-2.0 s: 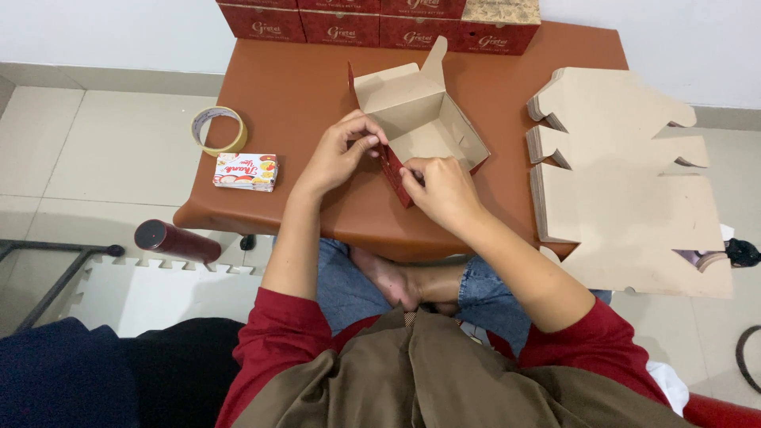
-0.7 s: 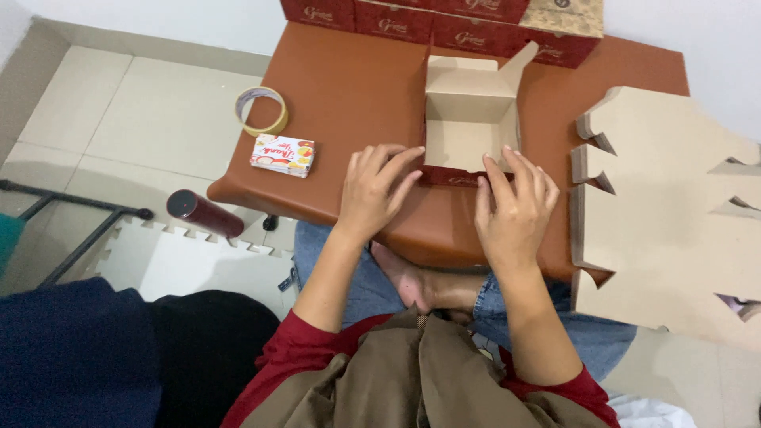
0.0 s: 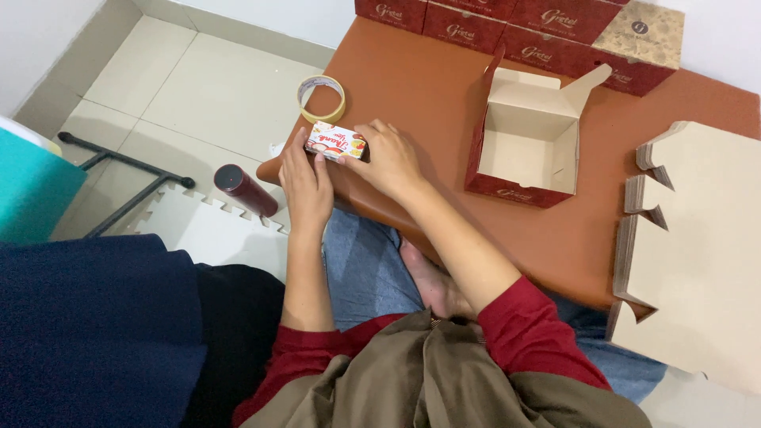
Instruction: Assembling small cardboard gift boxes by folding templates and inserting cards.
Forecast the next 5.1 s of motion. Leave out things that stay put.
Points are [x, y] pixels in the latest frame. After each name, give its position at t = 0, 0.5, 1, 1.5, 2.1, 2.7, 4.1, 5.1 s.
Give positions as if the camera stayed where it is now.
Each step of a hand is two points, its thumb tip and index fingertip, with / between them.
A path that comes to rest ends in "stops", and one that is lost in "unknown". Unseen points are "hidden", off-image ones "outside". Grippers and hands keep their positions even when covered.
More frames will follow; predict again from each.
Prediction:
red gift box with tan patterned lid: [527, 143] [527, 143] [527, 143] [527, 143] [527, 143] [533, 150] [551, 153] [542, 146]
thank-you card: [337, 140] [337, 139] [368, 136] [549, 129] [520, 150] stops
left hand: [318, 156]/[303, 130] [322, 158]/[305, 132] [360, 145]/[360, 137] [516, 122]/[521, 108] [505, 126]/[504, 125] [511, 61]/[498, 24] [492, 143]/[502, 101] [482, 122]/[487, 102]
right hand: [345, 162]/[358, 133] [348, 162]/[359, 132] [374, 177]/[395, 109] [577, 131]/[580, 131] [553, 139]/[548, 142] [631, 95]/[644, 65] [595, 172]/[594, 134] [579, 171]/[585, 137]

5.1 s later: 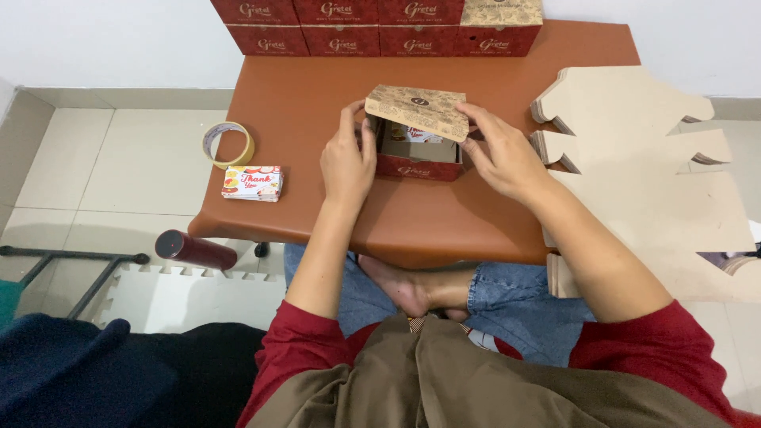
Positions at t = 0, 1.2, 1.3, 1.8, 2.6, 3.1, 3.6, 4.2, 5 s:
red gift box with tan patterned lid: [417, 131] [419, 128] [420, 127] [420, 125] [422, 123] [420, 123] [421, 122] [434, 113] outside
left hand: [366, 124]/[364, 104] [382, 158]/[379, 144] [381, 157]/[377, 148] [382, 158]/[377, 154] [372, 156]/[379, 151] [379, 156]/[374, 155] [380, 154]/[380, 152] [391, 154]/[396, 145] [472, 42]/[478, 23]
right hand: [465, 142]/[458, 109] [463, 156]/[461, 146] [465, 156]/[461, 151] [468, 155]/[464, 155] [467, 154]/[465, 157] [472, 150]/[467, 152] [470, 149]/[464, 149] [477, 142]/[474, 144] [561, 17]/[560, 15]

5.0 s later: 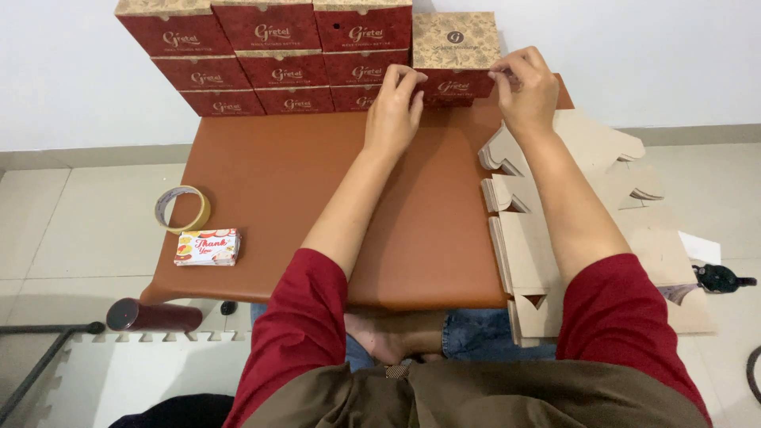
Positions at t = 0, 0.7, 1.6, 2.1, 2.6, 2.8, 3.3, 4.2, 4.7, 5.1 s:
red gift box with tan patterned lid: [455, 53] [458, 60] [446, 73] [439, 80] stops
die-cut cardboard box template: [589, 214] [589, 214] [585, 224] [584, 236] [579, 236] [585, 231] [456, 256] [350, 217] stops
left hand: [417, 97]/[420, 80] [421, 128]/[425, 84] [523, 331]/[528, 282] [520, 316]/[518, 293] [539, 299]/[546, 291] [557, 281]/[576, 273] [371, 313]/[387, 307] [331, 274]/[336, 255] [290, 260]/[286, 229] [322, 265]/[307, 233]
right hand: [496, 71]/[494, 71] [499, 70]/[501, 43] [537, 328]/[539, 286] [527, 343]/[529, 304] [534, 343]/[544, 287] [601, 332]/[585, 275] [510, 305]/[489, 284] [406, 275]/[408, 239] [298, 300]/[301, 247] [358, 281]/[365, 236]

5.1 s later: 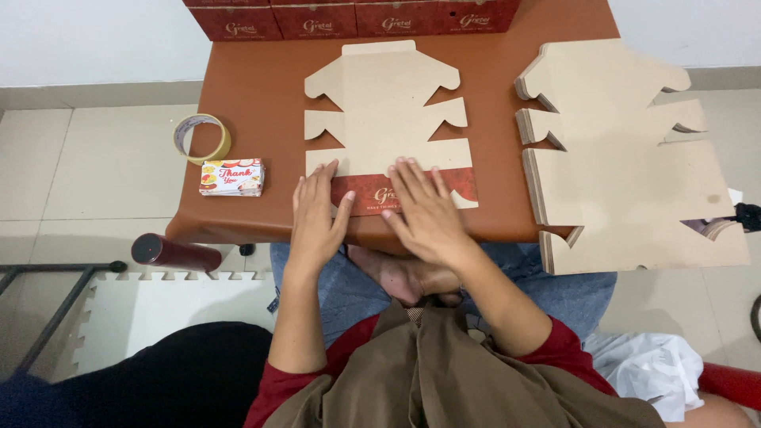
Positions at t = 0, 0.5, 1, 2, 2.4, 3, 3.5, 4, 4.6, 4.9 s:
die-cut cardboard box template: [386, 137] [400, 160] [400, 167] [401, 157] [388, 155] [394, 158] [394, 159] [392, 156] [379, 154] [375, 165]
left hand: [352, 195]/[336, 163] [342, 245]/[359, 204] [326, 195]/[317, 178] [337, 196]/[322, 166] [371, 205]/[354, 195] [384, 173]/[360, 145] [382, 171]/[362, 146] [429, 194]/[429, 172] [337, 197]/[328, 167] [348, 206]/[336, 170]
right hand: [385, 215]/[392, 171] [436, 256]/[436, 198] [479, 195]/[497, 168] [356, 219]/[344, 192] [435, 172]/[432, 145] [415, 213]/[455, 161] [410, 134]/[434, 107] [456, 179]/[456, 156] [458, 150]/[472, 107] [381, 215]/[392, 169]

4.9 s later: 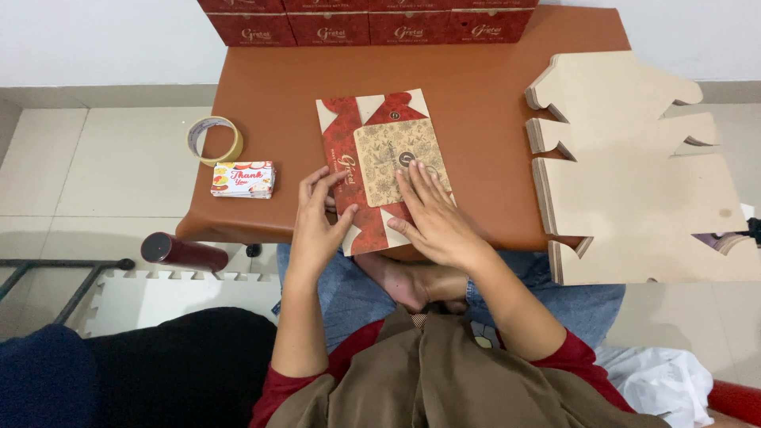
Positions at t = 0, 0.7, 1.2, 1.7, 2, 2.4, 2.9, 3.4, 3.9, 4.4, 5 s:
die-cut cardboard box template: [383, 170] [389, 173] [413, 128] [422, 108] [392, 118] [400, 129] [404, 139] [408, 138] [400, 138] [396, 136] [392, 134]
left hand: [356, 210]/[345, 174] [357, 208]/[348, 184] [419, 246]/[427, 216] [367, 162]/[364, 113] [360, 198]/[362, 201] [355, 213]/[366, 211] [409, 242]/[406, 210] [427, 218]/[419, 192] [428, 212]/[428, 168] [428, 211]/[421, 177] [427, 209]/[420, 176]
right hand: [389, 220]/[400, 173] [366, 207]/[386, 118] [487, 76]/[476, 67] [442, 143]/[459, 108] [470, 180]/[465, 180] [482, 214]/[465, 196] [463, 244]/[450, 220] [451, 219]/[443, 207] [450, 221]/[437, 194] [437, 147]/[434, 139] [433, 123]/[429, 102]

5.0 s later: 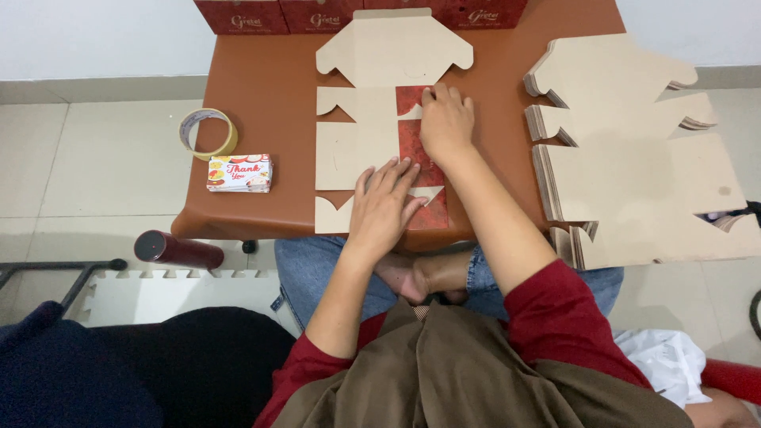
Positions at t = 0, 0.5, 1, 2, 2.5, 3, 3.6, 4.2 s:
left hand: [427, 200]/[419, 168] [426, 201]/[414, 167] [422, 202]/[411, 167] [388, 207]/[373, 187] [361, 235]/[371, 224] [362, 209]/[335, 201] [366, 192]/[384, 178] [376, 154]/[361, 115]
right hand: [430, 114]/[426, 94] [423, 107]/[420, 74] [403, 61]/[418, 42] [429, 240]/[428, 193] [422, 245]/[429, 193] [421, 247]/[428, 194] [387, 238]/[390, 187] [381, 228]/[385, 181]

